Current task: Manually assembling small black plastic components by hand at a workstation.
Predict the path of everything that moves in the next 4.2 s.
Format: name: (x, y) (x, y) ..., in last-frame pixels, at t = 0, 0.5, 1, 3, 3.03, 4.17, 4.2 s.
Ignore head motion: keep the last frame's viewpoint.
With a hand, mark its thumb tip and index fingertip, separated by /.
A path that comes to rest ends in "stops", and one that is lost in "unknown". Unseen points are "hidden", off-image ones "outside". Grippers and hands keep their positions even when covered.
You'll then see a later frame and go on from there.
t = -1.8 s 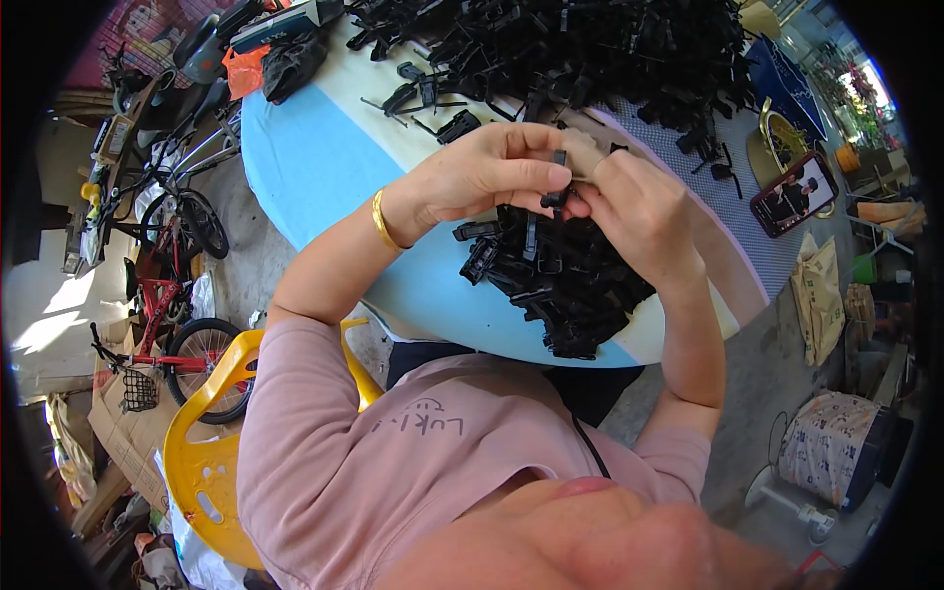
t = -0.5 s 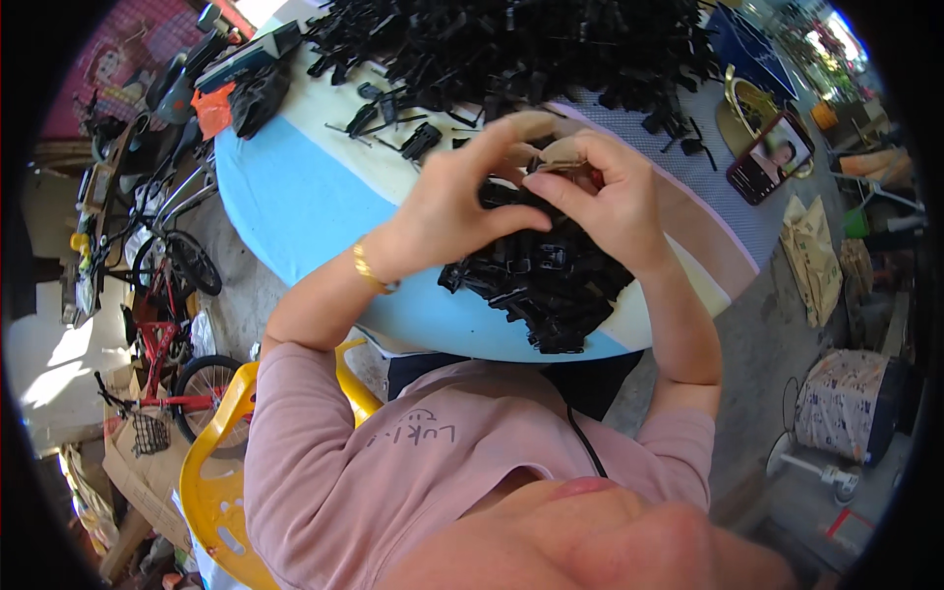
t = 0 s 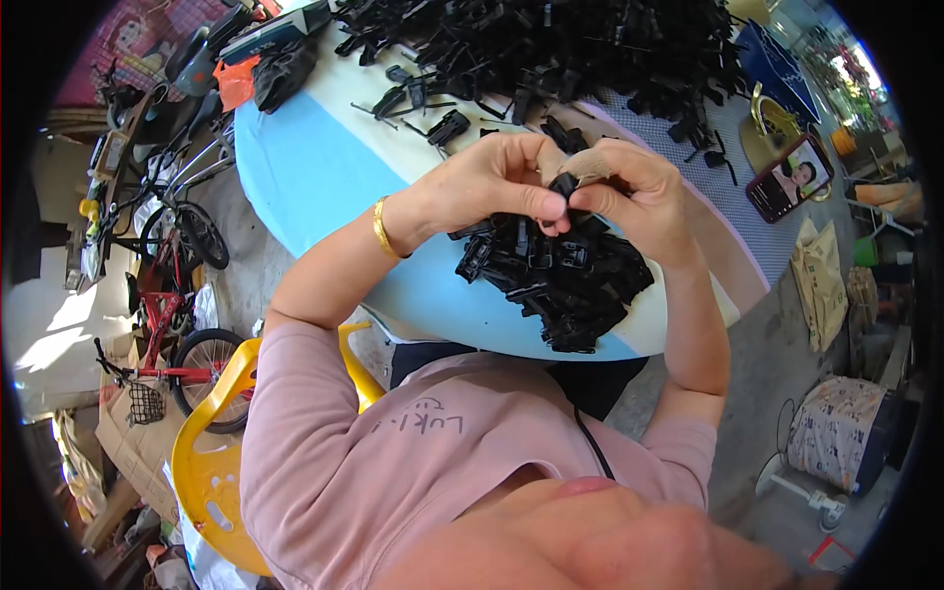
small trimming knife with light blue handle: (593, 181) (571, 169) (600, 229) (582, 198) (582, 197) (580, 219) (581, 219)
black plastic clip part: (562, 187) (543, 156) hidden (548, 131) (547, 131) (512, 166) (513, 165)
left hand: (555, 222)/(555, 196) (555, 175)/(556, 135) (554, 189)/(561, 160) (554, 160)/(542, 103) (554, 160)/(541, 106) (547, 166)/(546, 136) (547, 168)/(545, 135)
right hand: (570, 200)/(567, 174) (573, 168)/(566, 171) (576, 173)/(568, 180) (581, 153)/(572, 136) (580, 154)/(571, 136) (569, 163)/(556, 160) (569, 164)/(557, 161)

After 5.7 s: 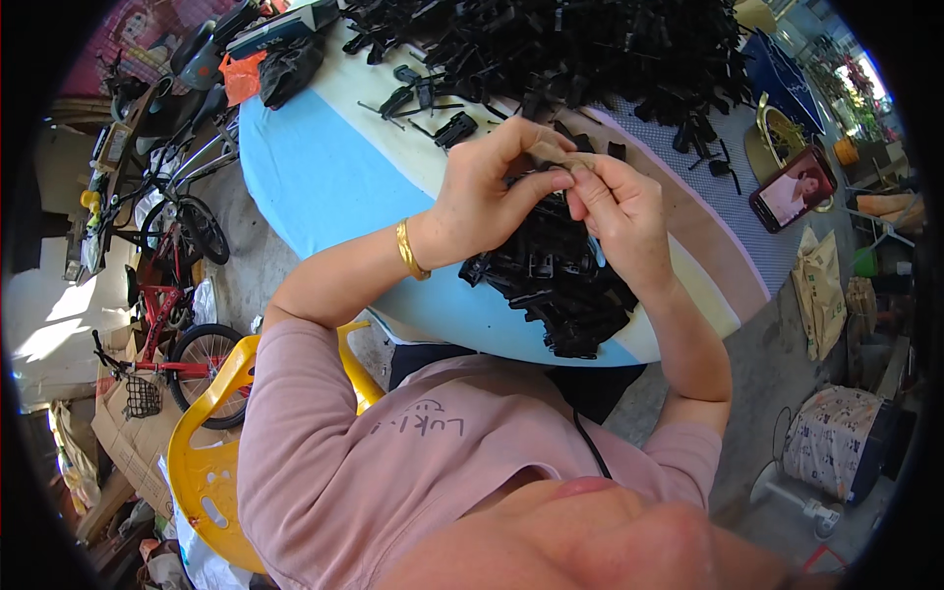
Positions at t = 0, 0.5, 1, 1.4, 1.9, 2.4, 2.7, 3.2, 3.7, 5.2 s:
small trimming knife with light blue handle: (593, 240) (619, 194) (640, 152) (601, 180) (615, 192) (573, 167) (568, 169) (608, 178) (598, 224) (579, 177)
black plastic clip part: hidden (692, 134) (593, 140) (564, 153) (562, 142) (548, 152) (529, 159) (544, 146) (551, 152) hidden
left hand: (567, 180)/(562, 148) (575, 259)/(606, 214) (541, 120)/(569, 124) (546, 146)/(582, 127) (549, 153)/(563, 118) (555, 169)/(560, 132) (552, 170)/(554, 147) (534, 121)/(566, 110) (557, 182)/(568, 137) (480, 123)/(498, 86)
right hand: (578, 169)/(558, 164) (684, 134)/(698, 129) (622, 147)/(626, 134) (591, 165)/(596, 161) (603, 151)/(601, 142) (574, 164)/(563, 163) (569, 166)/(558, 169) (573, 179)/(587, 168) (582, 161)/(573, 162) (562, 184)/(564, 166)

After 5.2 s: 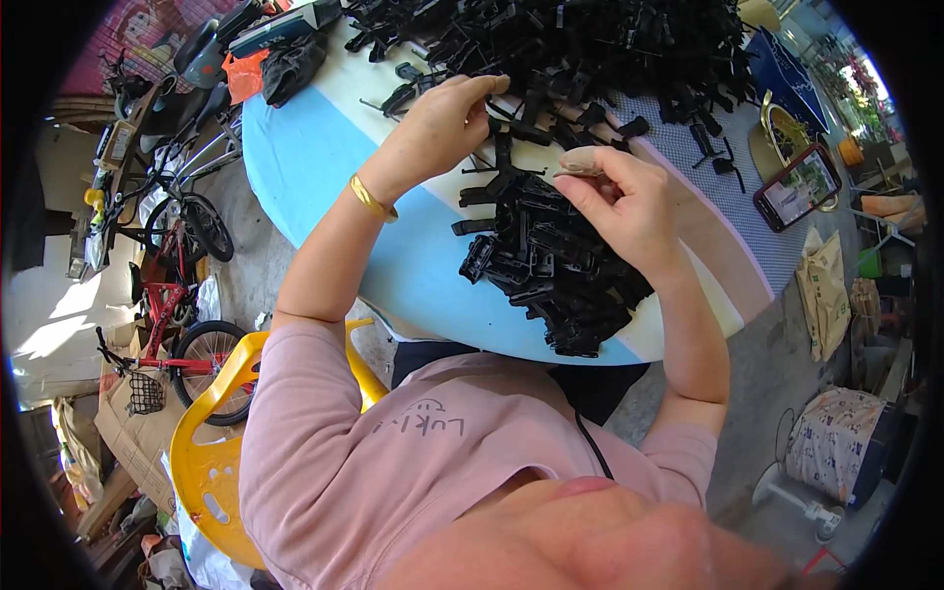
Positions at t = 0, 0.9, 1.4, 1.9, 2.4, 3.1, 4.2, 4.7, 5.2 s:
small trimming knife with light blue handle: (584, 176) (616, 213) (614, 172) (679, 161) (586, 183) (601, 217) (607, 225) (640, 186) (604, 200)
black plastic clip part: hidden (566, 152) (572, 155) (544, 117) (553, 137) (552, 140) (546, 149) hidden hidden
black plastic clip part: hidden hidden hidden hidden hidden hidden hidden (594, 154) (568, 155)
left hand: (484, 120)/(503, 82) (551, 166)/(573, 120) (562, 181)/(582, 125) (527, 109)/(539, 89) (554, 150)/(567, 113) (557, 166)/(571, 122) (558, 168)/(565, 131) (545, 192)/(558, 116) (564, 181)/(565, 171)
right hand: (567, 182)/(569, 164) (575, 172)/(575, 151) (582, 173)/(581, 139) (647, 145)/(657, 108) (563, 190)/(576, 161) (588, 159)/(568, 150) (573, 161)/(559, 160) (618, 154)/(619, 138) (593, 162)/(587, 149)

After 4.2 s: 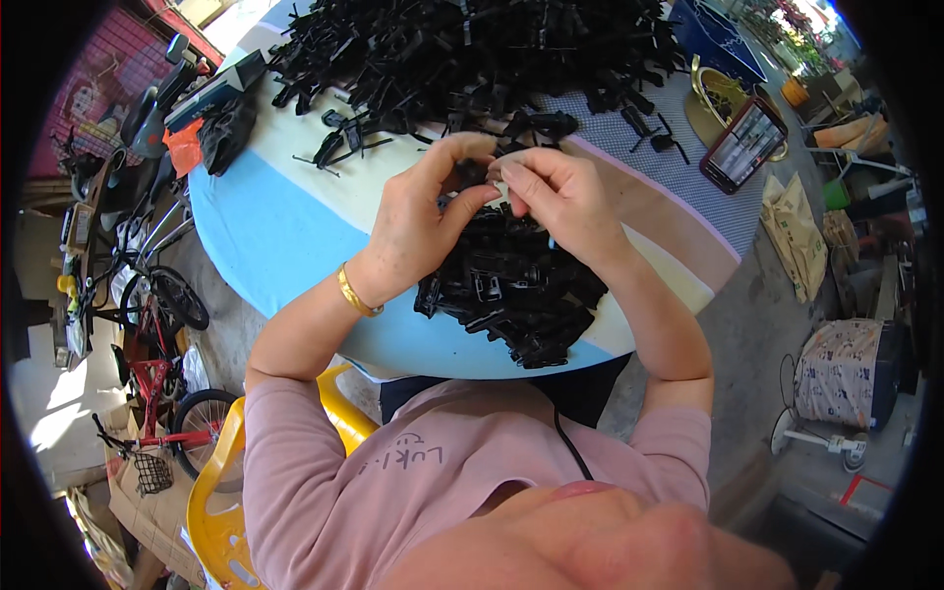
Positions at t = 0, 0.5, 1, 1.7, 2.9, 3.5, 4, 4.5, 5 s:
small trimming knife with light blue handle: (547, 233) (569, 188) (536, 211) (531, 235) hidden (540, 184) (539, 233) (538, 246) (523, 184)
black plastic clip part: hidden (517, 168) (492, 175) (462, 190) hidden (493, 166) (482, 168) (472, 176) (483, 182)
left hand: (487, 189)/(486, 151) (471, 219)/(473, 138) (491, 201)/(492, 190) (487, 200)/(485, 173) (465, 207)/(487, 179) (494, 217)/(492, 137) (491, 192)/(495, 146) (490, 196)/(482, 159) (489, 212)/(476, 133)
right hand: (500, 178)/(488, 179) (540, 162)/(539, 145) (517, 176)/(509, 164) (505, 187)/(503, 194) (489, 225)/(480, 195) (503, 190)/(514, 184) (520, 175)/(505, 176) (503, 186)/(488, 194) (490, 203)/(499, 170)

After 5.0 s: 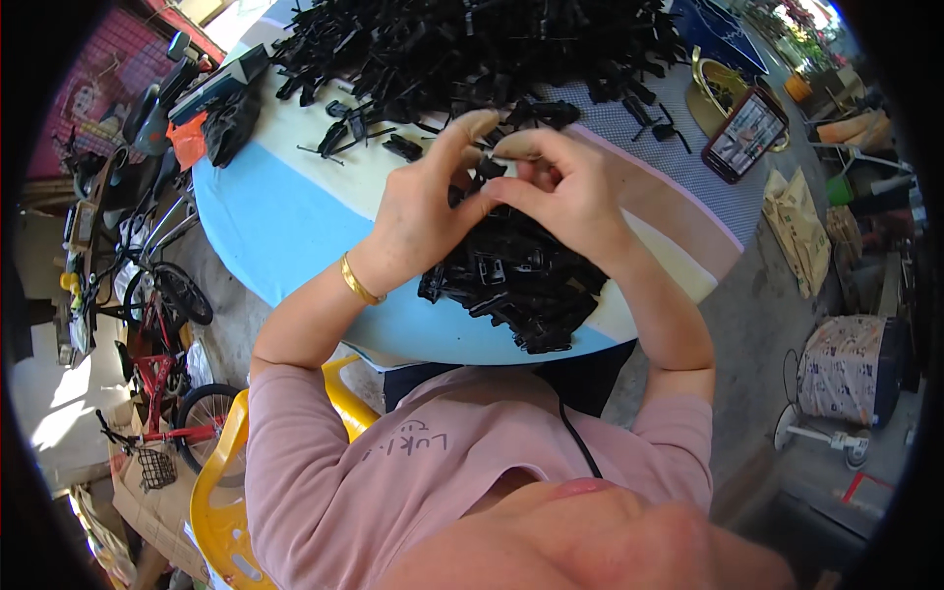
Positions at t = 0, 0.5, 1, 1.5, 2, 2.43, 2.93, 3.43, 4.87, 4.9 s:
small trimming knife with light blue handle: (528, 170) (544, 174) (538, 210) (537, 225) (580, 109) (577, 112) (505, 190) (531, 204) (532, 167) (529, 166)
black plastic clip part: (488, 168) (500, 202) (489, 157) (470, 182) hidden hidden hidden hidden hidden hidden
black plastic clip part: hidden hidden hidden hidden (556, 113) (563, 110) (487, 187) (486, 148) (496, 176) (493, 174)
left hand: (494, 197)/(482, 120) (468, 242)/(503, 177) (496, 180)/(489, 145) (492, 189)/(487, 158) (535, 277)/(554, 224) (479, 151)/(496, 131) (486, 183)/(511, 147) (486, 173)/(483, 132) (496, 198)/(509, 149) (501, 205)/(510, 148)
right hand: (496, 189)/(504, 157) (519, 191)/(510, 170) (515, 167)/(507, 168) (508, 174)/(505, 186) (582, 113)/(578, 93) (579, 119)/(572, 96) (514, 192)/(501, 162) (516, 157)/(509, 159) (498, 186)/(520, 170) (498, 184)/(519, 168)

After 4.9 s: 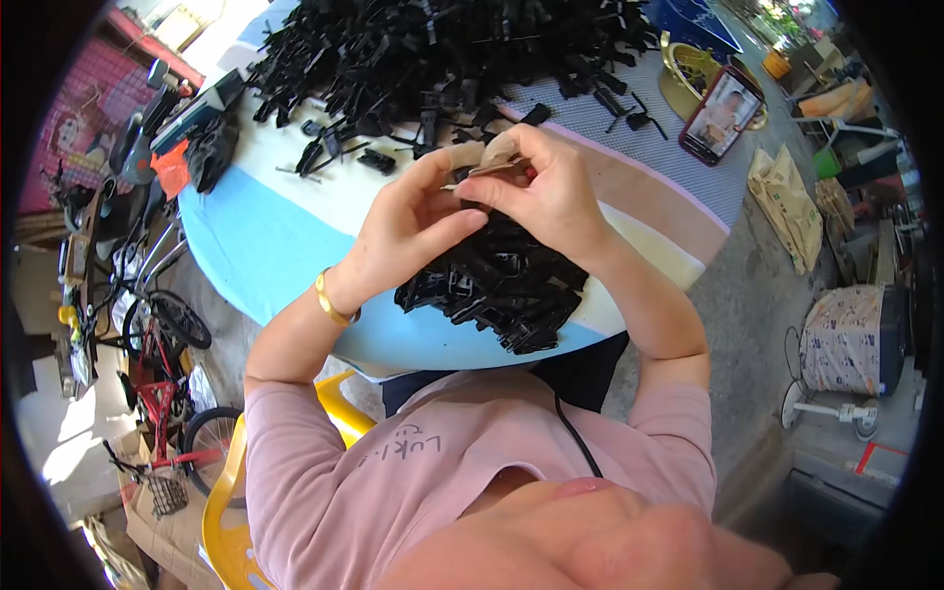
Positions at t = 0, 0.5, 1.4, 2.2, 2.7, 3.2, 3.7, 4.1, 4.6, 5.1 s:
small trimming knife with light blue handle: (499, 168) (503, 220) (543, 132) (473, 198) (540, 168) (509, 178) (500, 169) (509, 212) (510, 220) (508, 188)
black plastic clip part: (463, 180) (448, 167) (446, 191) hidden hidden hidden hidden hidden hidden hidden
black plastic clip part: hidden hidden (534, 143) (448, 145) (462, 143) (484, 176) (452, 152) (448, 171) (443, 179) (452, 182)
left hand: (474, 209)/(479, 152) (467, 185)/(461, 143) (445, 200)/(462, 181) (422, 178)/(452, 106) (421, 152)/(444, 125) (461, 197)/(461, 178) (449, 167)/(445, 147) (465, 184)/(462, 143) (464, 190)/(454, 159) (424, 160)/(455, 135)
right hand: (468, 189)/(489, 171) (480, 174)/(468, 180) (553, 137)/(549, 125) (483, 187)/(473, 182) (508, 136)/(496, 110) (481, 194)/(472, 162) (496, 170)/(485, 145) (488, 167)/(482, 176) (474, 177)/(467, 173) (480, 213)/(483, 191)

